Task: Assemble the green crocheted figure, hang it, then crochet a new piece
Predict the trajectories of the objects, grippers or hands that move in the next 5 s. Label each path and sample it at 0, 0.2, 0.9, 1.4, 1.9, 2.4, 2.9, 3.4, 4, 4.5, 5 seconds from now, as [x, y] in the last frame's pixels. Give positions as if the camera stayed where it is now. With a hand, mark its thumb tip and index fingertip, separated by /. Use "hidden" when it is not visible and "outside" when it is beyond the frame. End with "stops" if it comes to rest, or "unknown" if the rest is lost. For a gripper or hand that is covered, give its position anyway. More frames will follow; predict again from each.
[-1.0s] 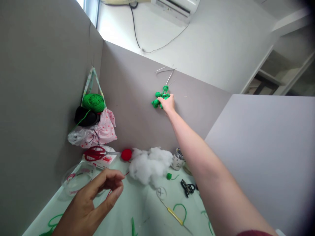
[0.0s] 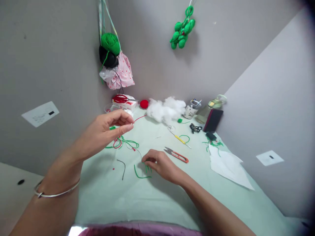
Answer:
bunch of short green yarn scraps: [144, 172] [142, 185] [158, 159] [168, 150] [177, 140] [198, 142] [216, 143] stops
left hand: [135, 125]/[134, 126] [132, 156]/[132, 154] [143, 156]/[144, 158] [150, 142]/[152, 142] [141, 139]/[139, 144] [133, 131]/[134, 134] [142, 138]/[141, 140] [145, 142]/[145, 140] [146, 139]/[144, 140] [136, 131]/[136, 134] [138, 131]/[139, 135]
right hand: [147, 164]/[142, 164] [140, 181]/[138, 177] [156, 155]/[155, 153] [167, 147]/[166, 146] [181, 134]/[177, 131] unknown

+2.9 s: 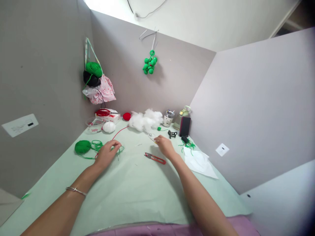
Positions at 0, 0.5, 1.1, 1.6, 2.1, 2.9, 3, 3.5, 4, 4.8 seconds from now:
long tangled green yarn: [97, 146] [97, 146] [97, 146] [97, 146] [97, 146] [97, 146] [97, 146] [116, 152] [114, 144] [123, 151]
red yarn strand: [117, 134] [117, 134] [117, 134] [117, 134] [117, 134] [117, 134] [117, 134] [117, 134] [117, 134] [120, 146]
left hand: [121, 144]/[121, 147] [124, 147]/[125, 146] [124, 144]/[123, 146] [115, 137]/[116, 141] [118, 138]/[119, 142] [124, 142]/[123, 144] [126, 144]/[125, 145] [120, 142]/[120, 143] [120, 139]/[118, 142] [119, 147]/[118, 145]
right hand: [154, 142]/[155, 138] [131, 146]/[131, 142] [126, 148]/[124, 150] [117, 122]/[118, 126] [108, 93]/[107, 95] [154, 143]/[155, 139] [155, 147]/[156, 143] [162, 147]/[160, 147] [157, 145]/[155, 147] [149, 149]/[149, 155]

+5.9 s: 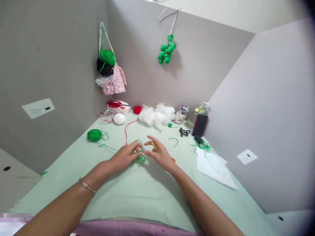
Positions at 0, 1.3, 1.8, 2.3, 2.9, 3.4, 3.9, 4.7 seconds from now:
yellow-handled crochet hook: [154, 146] [177, 133] [180, 132] [199, 133] [197, 132] [199, 131] [191, 128] [214, 131]
long tangled green yarn: [141, 156] [151, 141] [153, 139] [166, 138] [168, 140] [162, 129] [159, 142] [171, 127]
red yarn strand: [127, 134] [128, 139] [132, 139] [119, 115] [126, 119] stops
left hand: [139, 155]/[143, 150] [113, 147]/[119, 140] [139, 127]/[138, 125] [114, 107]/[117, 110] [162, 139]/[161, 135] [110, 119]/[110, 120] [134, 131]/[136, 129] [110, 122]/[111, 123]
right hand: [144, 152]/[147, 137] [171, 128]/[173, 134] [174, 127]/[176, 132] [194, 123]/[195, 132] [192, 123]/[194, 132] [194, 123]/[193, 127] [185, 122]/[185, 126] [212, 124]/[211, 129]

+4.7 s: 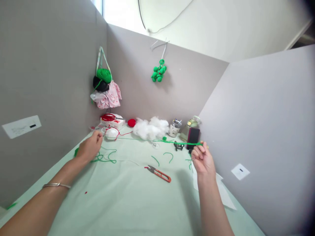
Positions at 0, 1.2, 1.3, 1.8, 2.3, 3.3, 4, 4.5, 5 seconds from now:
yellow-handled crochet hook: [206, 146] [195, 149] [191, 150] [177, 152] [158, 160] [156, 158] [163, 155] [159, 157] [153, 161]
long tangled green yarn: [165, 142] [154, 152] [150, 146] [121, 152] [149, 163] [144, 161] [144, 162] [146, 163] [143, 169]
left hand: [102, 137]/[103, 138] [139, 153]/[136, 159] [117, 142]/[114, 148] [124, 150]/[123, 156] [109, 134]/[110, 138] [138, 157]/[134, 162] [139, 166]/[137, 168] [142, 167]/[138, 170] [142, 164]/[141, 167]
right hand: [204, 139]/[204, 144] [189, 143]/[184, 145] [185, 144]/[180, 145] [167, 148]/[165, 151] [148, 159]/[147, 166] [147, 160]/[150, 162] [154, 153]/[155, 157] [149, 159]/[150, 162] [144, 162]/[146, 165]

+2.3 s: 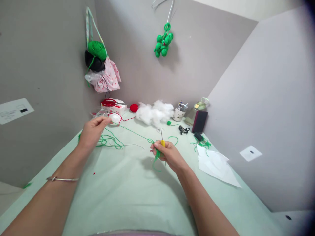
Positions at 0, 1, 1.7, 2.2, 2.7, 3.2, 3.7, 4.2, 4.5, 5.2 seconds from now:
yellow-handled crochet hook: [163, 144] [161, 142] [169, 139] [164, 141] [157, 145] [161, 143] [156, 150] [171, 139] [187, 137] [157, 145]
long tangled green yarn: [154, 147] [148, 145] [148, 146] [151, 148] [148, 153] [147, 151] [131, 141] [127, 138] [124, 141] [145, 148]
left hand: [110, 119]/[111, 123] [142, 142]/[138, 147] [144, 150]/[141, 152] [147, 151]/[143, 154] [146, 149]/[145, 151] [143, 146]/[139, 149] [127, 135]/[123, 134] [123, 135]/[117, 134] [121, 132]/[118, 133] [142, 145]/[141, 144]
right hand: [153, 143]/[151, 150] [152, 144]/[154, 147] [159, 137]/[160, 141] [153, 143]/[155, 146] [149, 146]/[150, 149] [152, 143]/[151, 145] [147, 155]/[150, 158] [164, 138]/[166, 140] [178, 132]/[179, 134] [148, 145]/[150, 152]

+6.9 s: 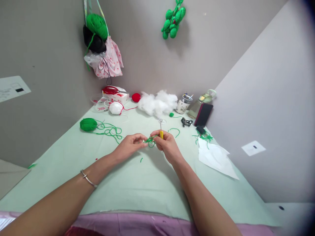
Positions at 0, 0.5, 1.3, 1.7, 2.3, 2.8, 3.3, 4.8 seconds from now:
yellow-handled crochet hook: [161, 134] [156, 139] [156, 138] [160, 136] [162, 135] [157, 138] [157, 138] [161, 136]
long tangled green yarn: [150, 141] [147, 141] [146, 141] [148, 139] [148, 139] [145, 141] [146, 140] [144, 135]
left hand: [150, 144]/[148, 143] [148, 143]/[145, 144] [144, 141]/[143, 142] [144, 137]/[142, 138] [145, 139]/[142, 141] [145, 141]/[142, 142] [146, 140]/[143, 142] [141, 134]/[139, 137]
right hand: [153, 137]/[151, 136] [147, 141]/[147, 141] [147, 140]/[148, 144] [151, 135]/[152, 141] [153, 133]/[154, 138] [147, 140]/[148, 142] [147, 140]/[149, 140] [152, 135]/[152, 137]

